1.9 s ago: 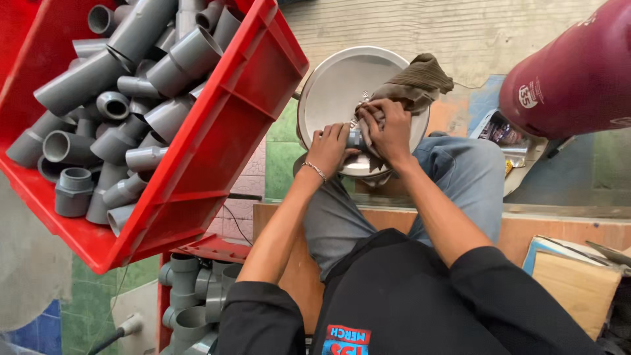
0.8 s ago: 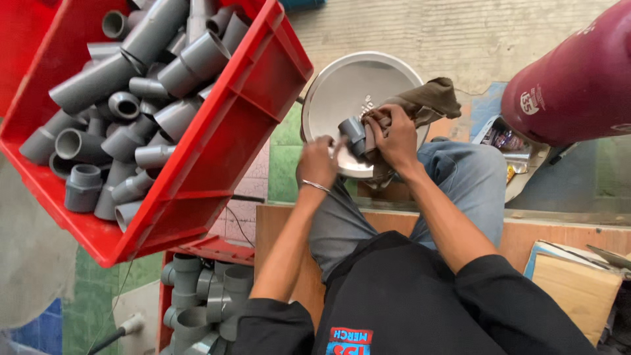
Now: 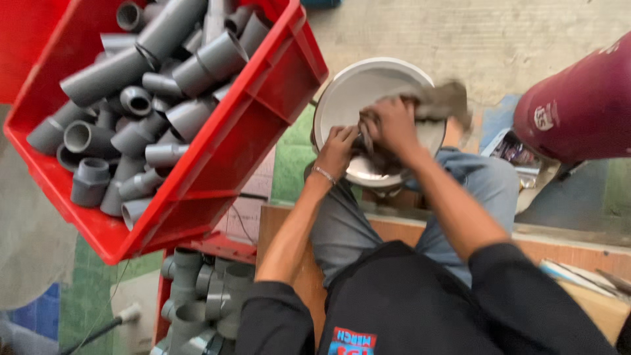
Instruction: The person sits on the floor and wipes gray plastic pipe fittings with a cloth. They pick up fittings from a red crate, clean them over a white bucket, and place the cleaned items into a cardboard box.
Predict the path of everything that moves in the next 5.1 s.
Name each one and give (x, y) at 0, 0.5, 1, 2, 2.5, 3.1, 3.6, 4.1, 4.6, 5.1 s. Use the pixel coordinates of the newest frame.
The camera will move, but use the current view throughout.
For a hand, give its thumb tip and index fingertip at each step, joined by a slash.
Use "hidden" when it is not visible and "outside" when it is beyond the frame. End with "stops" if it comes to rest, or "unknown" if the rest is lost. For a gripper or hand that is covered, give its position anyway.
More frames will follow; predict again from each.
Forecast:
brown cloth rag: (419, 110) (416, 104) (415, 100) (414, 105) (416, 105) (405, 102) (417, 102) (415, 114) (415, 110) (426, 112)
gray plastic pipe fitting: (357, 141) (358, 144) (363, 148) (362, 150) (362, 149) (361, 153) (368, 152) (368, 155) (371, 149) (368, 143)
left hand: (359, 146)/(359, 129) (364, 150)/(363, 129) (371, 158)/(362, 138) (370, 160)/(362, 139) (364, 160)/(362, 138) (367, 163)/(362, 140) (364, 163)/(368, 141) (366, 165)/(369, 143) (373, 165)/(364, 138) (364, 155)/(352, 124)
right hand: (364, 120)/(363, 114) (367, 121)/(367, 115) (377, 125)/(381, 120) (371, 130)/(369, 120) (368, 122)/(376, 119) (365, 131)/(370, 122) (375, 118)/(392, 104) (377, 137)/(387, 132) (395, 148)/(386, 132) (377, 119)/(396, 117)

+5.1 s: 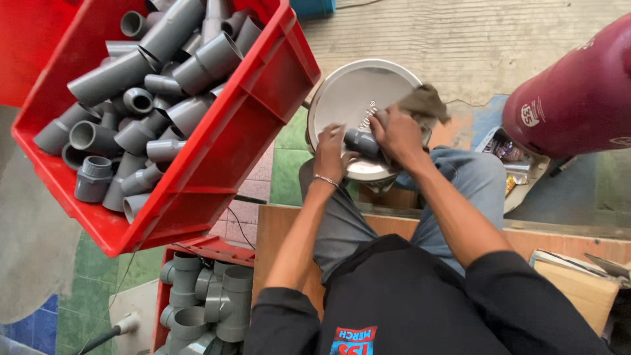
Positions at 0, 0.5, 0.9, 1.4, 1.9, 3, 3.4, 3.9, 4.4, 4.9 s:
brown cloth rag: (414, 110) (413, 118) (409, 127) (412, 101) (399, 98) (402, 92) (404, 110) (396, 105) (400, 107) (402, 99)
gray plastic pipe fitting: (361, 142) (356, 136) (357, 139) (355, 137) (359, 143) (365, 142) (363, 128) (363, 137) stops
left hand: (358, 154)/(345, 125) (357, 151)/(345, 129) (360, 152)/(352, 131) (360, 148)/(352, 126) (361, 154)/(356, 131) (372, 154)/(363, 131) (362, 144)/(359, 117) (367, 145)/(359, 121) (359, 148)/(361, 130) (370, 149)/(360, 127)
right hand: (368, 118)/(386, 116) (393, 127)/(400, 117) (373, 142)/(372, 144) (365, 117)/(365, 112) (362, 113)/(362, 104) (368, 113)/(372, 103) (374, 133)/(378, 127) (372, 128)/(380, 120) (374, 129)/(384, 118) (371, 118)/(378, 108)

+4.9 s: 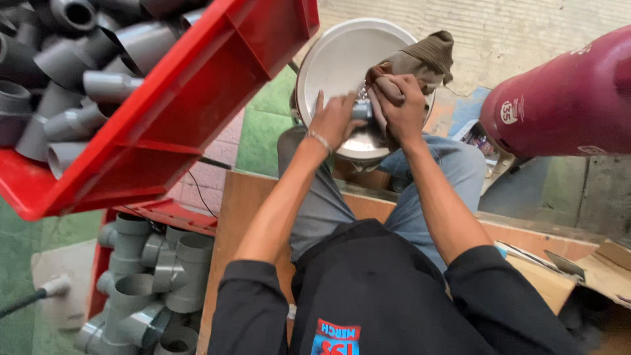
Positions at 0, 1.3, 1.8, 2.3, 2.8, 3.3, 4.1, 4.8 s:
brown cloth rag: (412, 71) (405, 98) (409, 76) (414, 73) (416, 71) (411, 69) (401, 54) (388, 65)
gray plastic pipe fitting: (360, 110) (358, 118) (363, 110) (363, 107) (360, 95) (358, 101) (348, 102) (318, 98)
left hand: (362, 123)/(356, 96) (342, 110)/(352, 81) (368, 109)/(361, 84) (361, 107)/(361, 86) (350, 102)/(345, 80) (362, 99)/(356, 83) (365, 110)/(334, 85) (328, 112)/(314, 72)
right hand: (374, 88)/(383, 77) (374, 114)/(382, 110) (367, 78)/(381, 72) (379, 69)/(386, 64) (385, 75)/(386, 67) (376, 71)/(381, 63) (363, 82)/(379, 49) (353, 102)/(316, 90)

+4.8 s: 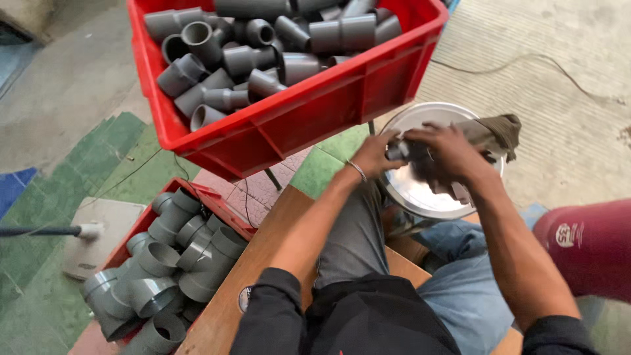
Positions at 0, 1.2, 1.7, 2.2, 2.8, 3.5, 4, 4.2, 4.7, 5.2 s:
brown cloth rag: (465, 146) (473, 159) (473, 159) (473, 159) (473, 159) (473, 159) (473, 150) (476, 161) (469, 162) (469, 158)
gray plastic pipe fitting: (397, 151) hidden hidden hidden hidden hidden (302, 60) stops
gray plastic pipe fitting: hidden hidden hidden hidden outside (581, 300) (409, 169) (409, 168) (399, 166) (409, 165)
left hand: (402, 165)/(402, 130) (430, 107)/(429, 97) outside outside outside (552, 306)/(596, 289) (412, 180)/(405, 158) (411, 178)/(404, 159) (399, 176)/(407, 155) (406, 175)/(413, 154)
right hand: (431, 161)/(403, 141) (423, 110)/(421, 99) outside outside outside (574, 318)/(585, 288) (441, 161)/(443, 145) (467, 171)/(471, 163) (445, 169)/(436, 153) (433, 174)/(461, 154)

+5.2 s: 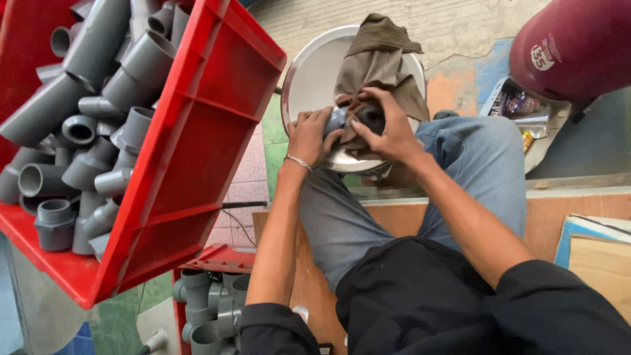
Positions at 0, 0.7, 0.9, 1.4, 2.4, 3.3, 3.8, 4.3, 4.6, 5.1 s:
brown cloth rag: (377, 81) (376, 72) (378, 86) (385, 85) (383, 79) (378, 77) (373, 67) (375, 65) (376, 83) (376, 77)
right hand: (352, 126)/(363, 88) (340, 107)/(338, 103) (359, 143)/(351, 125) (362, 127)/(354, 115) (350, 105)/(351, 99) (354, 115)/(356, 107) (347, 121)/(346, 98) (341, 119)/(343, 90) (351, 147)/(351, 116) (352, 140)/(351, 109)

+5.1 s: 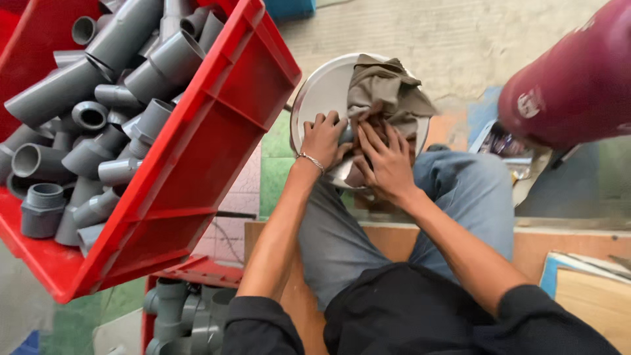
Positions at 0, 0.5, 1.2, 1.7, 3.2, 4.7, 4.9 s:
brown cloth rag: (383, 103) (374, 89) (383, 110) (383, 103) (375, 90) (373, 90) (381, 112)
left hand: (349, 148)/(344, 129) (342, 147)/(350, 128) (352, 148)/(347, 125) (343, 141)/(349, 120) (344, 148)/(349, 125) (352, 154)/(350, 131) (346, 156)/(347, 143)
right hand: (355, 157)/(357, 128) (354, 121)/(351, 111) (355, 172)/(362, 141) (356, 157)/(359, 126) (357, 128)/(358, 112) (359, 119)/(355, 115) (365, 168)/(361, 143)

